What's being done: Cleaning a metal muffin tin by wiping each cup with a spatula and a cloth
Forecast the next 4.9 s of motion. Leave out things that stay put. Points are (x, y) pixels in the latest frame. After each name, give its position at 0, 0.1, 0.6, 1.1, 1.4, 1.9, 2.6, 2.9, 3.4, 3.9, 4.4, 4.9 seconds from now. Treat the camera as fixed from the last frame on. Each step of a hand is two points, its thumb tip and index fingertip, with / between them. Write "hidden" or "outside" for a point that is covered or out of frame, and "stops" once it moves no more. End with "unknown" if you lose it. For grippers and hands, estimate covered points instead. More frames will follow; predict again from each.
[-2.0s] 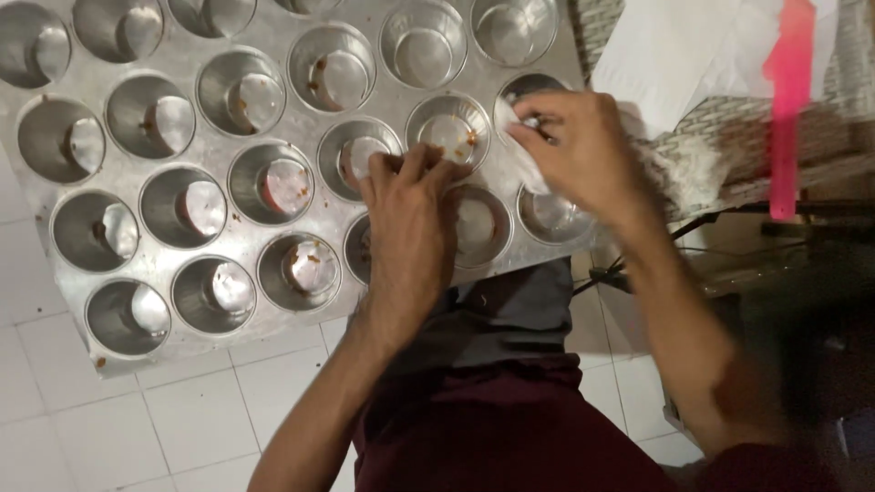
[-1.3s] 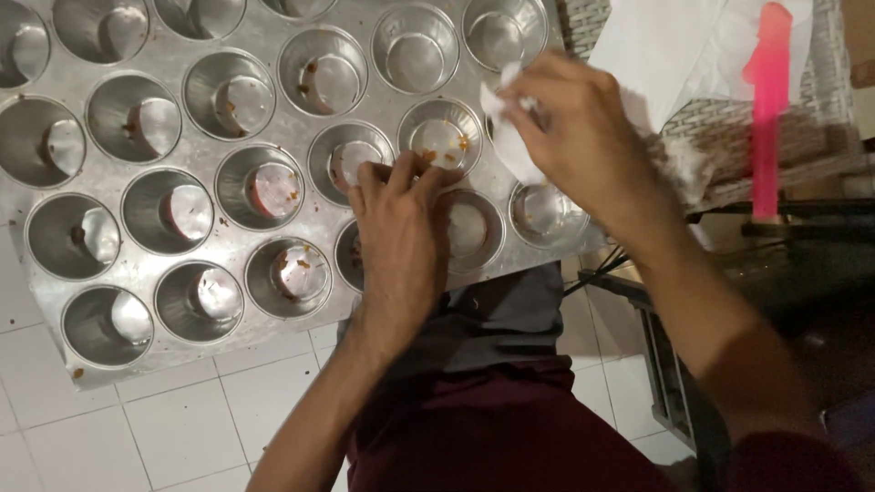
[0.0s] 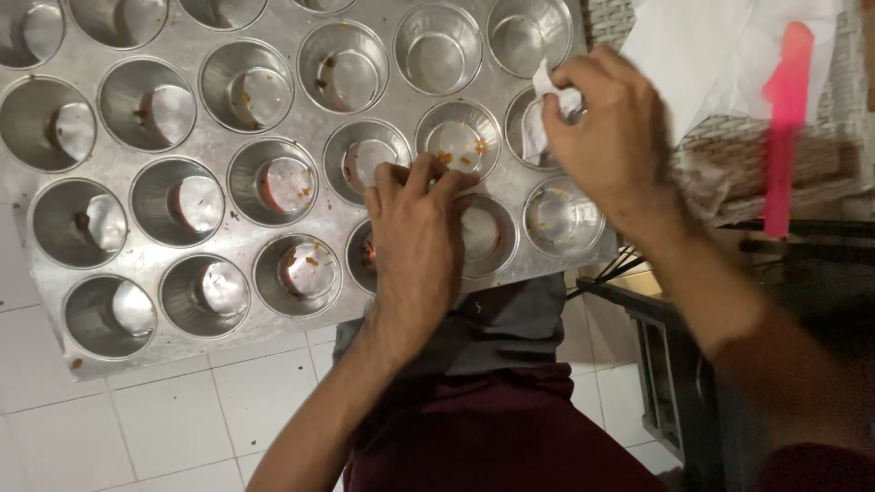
crumpled white wiping tissue: (550, 104) (527, 97) (551, 87) (550, 183) (532, 107) (569, 164) (567, 191) (565, 208) (531, 184) (531, 175) (617, 214) (577, 226)
right hand: (558, 92)/(560, 84) (530, 100)/(525, 89) (551, 75)/(555, 54) (549, 172)/(536, 164) (551, 132)/(529, 114) (576, 164)/(562, 156) (552, 236)/(544, 190) (563, 263)/(548, 252) (521, 229)/(513, 223) (502, 193)/(517, 177) (622, 236)/(623, 230) (599, 247)/(576, 245)

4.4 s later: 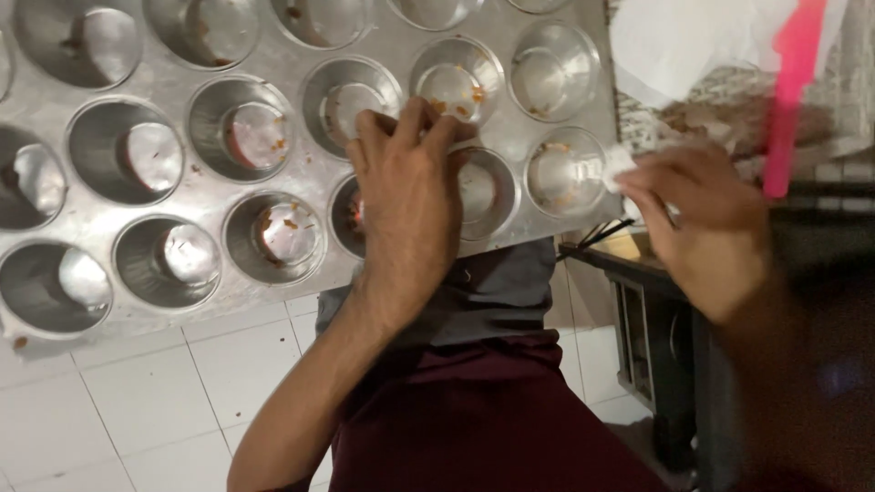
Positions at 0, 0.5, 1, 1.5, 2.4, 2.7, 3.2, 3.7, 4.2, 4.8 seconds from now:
crumpled white wiping tissue: (618, 169) (574, 184) (592, 178) (572, 65) (553, 180) (594, 201) (516, 243) (496, 259) (540, 214) (495, 150)
left hand: (450, 152)/(461, 130) (448, 154)/(464, 132) (447, 156)/(458, 132) (446, 155)/(455, 130) (455, 149)/(458, 134) (454, 155)/(463, 132) (448, 158)/(464, 131) (462, 156)/(471, 131) (448, 247)/(419, 200) (446, 262)/(429, 209)
right hand: (622, 193)/(624, 186) (597, 205)/(572, 205) (624, 188)/(611, 183) (552, 113)/(537, 112) (538, 203)/(532, 188) (580, 224)/(576, 205) (499, 261)/(506, 245) (480, 268)/(483, 255) (537, 240)/(530, 216) (487, 150)/(480, 134)

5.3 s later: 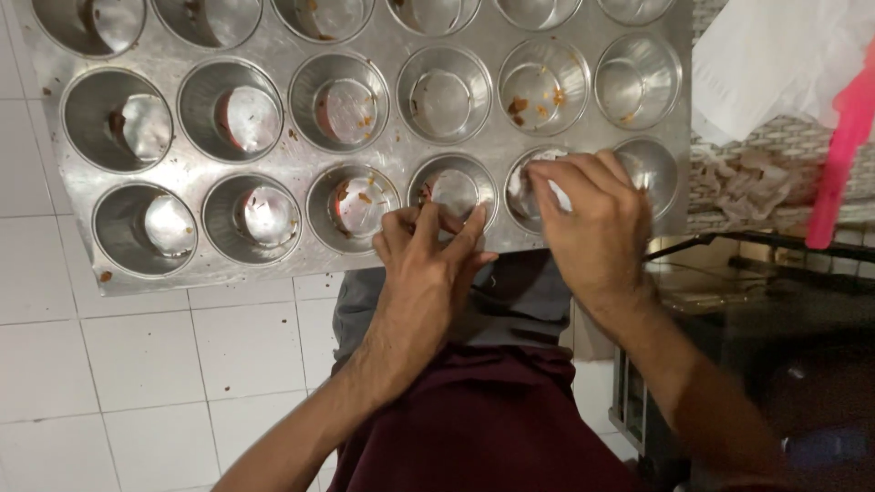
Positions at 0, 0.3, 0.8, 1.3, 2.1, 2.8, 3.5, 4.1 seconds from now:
crumpled white wiping tissue: (544, 187) (538, 219) (544, 202) (546, 183) (553, 99) (536, 75) (569, 44) (541, 75)
left hand: (490, 254)/(489, 208) (488, 258)/(490, 214) (490, 255)/(491, 210) (482, 249)/(485, 197) (526, 159)/(473, 120) (516, 157)/(466, 125) (517, 158)/(477, 136) (529, 159)/(473, 112)
right hand: (541, 177)/(540, 166) (544, 223)/(517, 207) (564, 184)/(560, 186) (544, 178)/(537, 176) (566, 104)/(560, 93) (566, 70)/(564, 77) (581, 53)/(587, 55) (583, 111)/(563, 77)

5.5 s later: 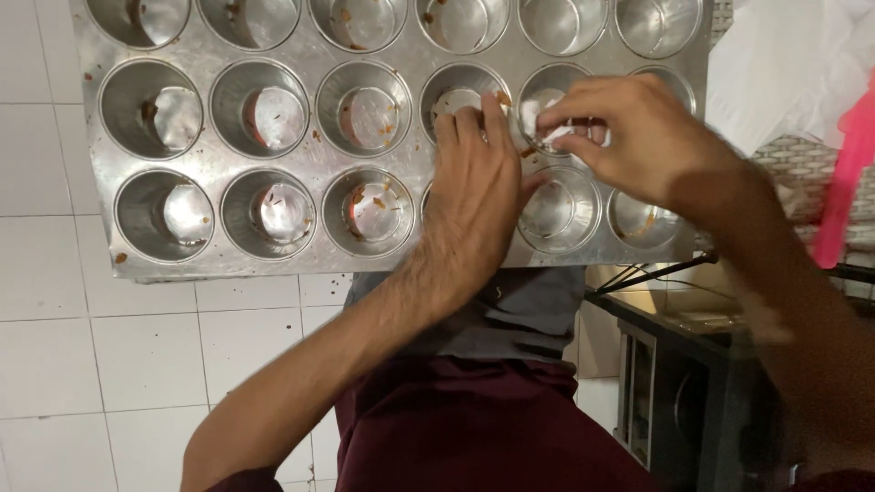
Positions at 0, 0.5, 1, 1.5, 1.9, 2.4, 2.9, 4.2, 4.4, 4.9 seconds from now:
crumpled white wiping tissue: (547, 123) (592, 107) (535, 130) (711, 87) (796, 118) (797, 110) (798, 139) (476, 174) (436, 224) (474, 218)
left hand: (543, 172)/(484, 111) (457, 128)/(470, 109) (492, 133)/(480, 127) (637, 97)/(627, 85) (719, 129)/(761, 79) (783, 121)/(773, 96) (678, 98)/(687, 94) (440, 273)/(396, 178) (433, 267)/(387, 181) (433, 269)/(396, 188)
right hand: (562, 146)/(541, 128) (598, 132)/(584, 100) (543, 145)/(533, 137) (704, 113)/(731, 89) (795, 121)/(814, 113) (813, 129)/(827, 111) (807, 170)/(810, 149) (493, 201)/(488, 184) (470, 229)/(461, 221) (495, 212)/(475, 211)

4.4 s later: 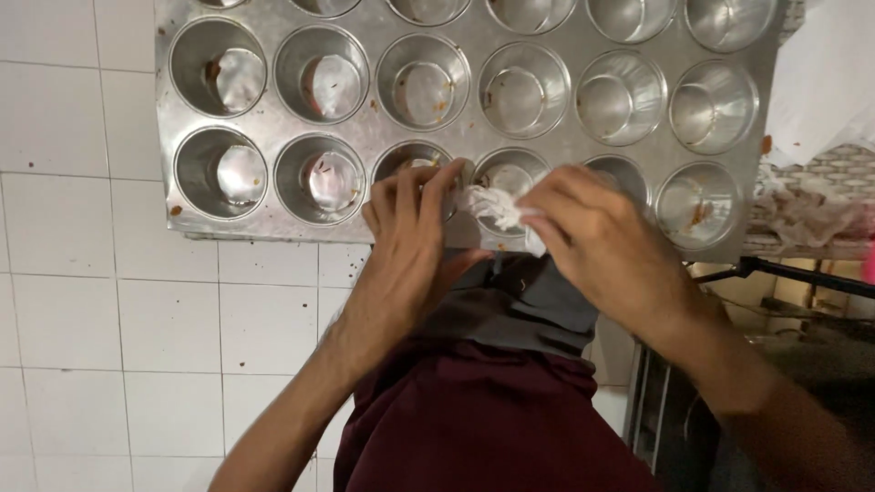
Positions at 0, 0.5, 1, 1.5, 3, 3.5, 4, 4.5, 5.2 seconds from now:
crumpled white wiping tissue: (498, 209) (536, 207) (487, 252) (583, 257) (606, 220) (612, 188) (616, 192) (615, 189) (598, 225)
left hand: (489, 252)/(457, 160) (487, 254)/(463, 168) (468, 256)/(460, 168) (492, 251)/(468, 169) (486, 257)/(470, 174) (487, 255)/(472, 172) (489, 256)/(472, 171) (483, 258)/(474, 175) (483, 259)/(475, 177)
right hand: (531, 217)/(523, 208) (558, 202)/(538, 200) (521, 263)/(513, 251) (600, 276)/(600, 267) (610, 243)/(600, 232) (593, 207)/(602, 207) (620, 214)/(607, 181) (649, 201)/(617, 175) (610, 231)/(612, 218)

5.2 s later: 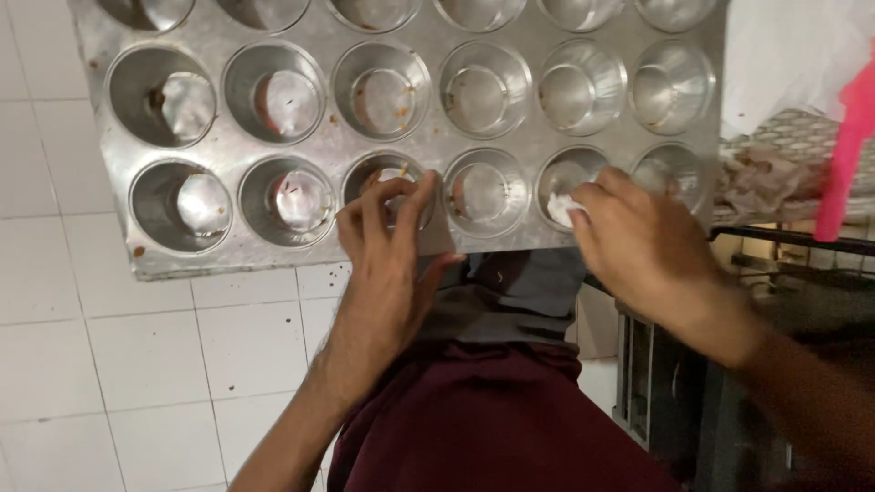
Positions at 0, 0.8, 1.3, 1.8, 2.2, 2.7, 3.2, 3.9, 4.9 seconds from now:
crumpled white wiping tissue: (563, 208) (545, 245) (475, 190) (476, 148) (454, 181) (499, 205) (490, 95) (494, 104) (469, 119)
left hand: (453, 257)/(433, 175) (461, 255)/(435, 175) (457, 257)/(438, 177) (459, 255)/(431, 176) (452, 255)/(431, 182) (453, 257)/(431, 178) (460, 158)/(423, 116) (454, 164)/(420, 121) (461, 164)/(416, 118)
right hand: (576, 213)/(576, 200) (539, 268)/(547, 245) (497, 193)/(481, 172) (480, 168)/(470, 146) (458, 204)/(449, 185) (507, 223)/(492, 210) (530, 92)/(516, 73) (502, 108)/(505, 124) (474, 138)/(477, 147)

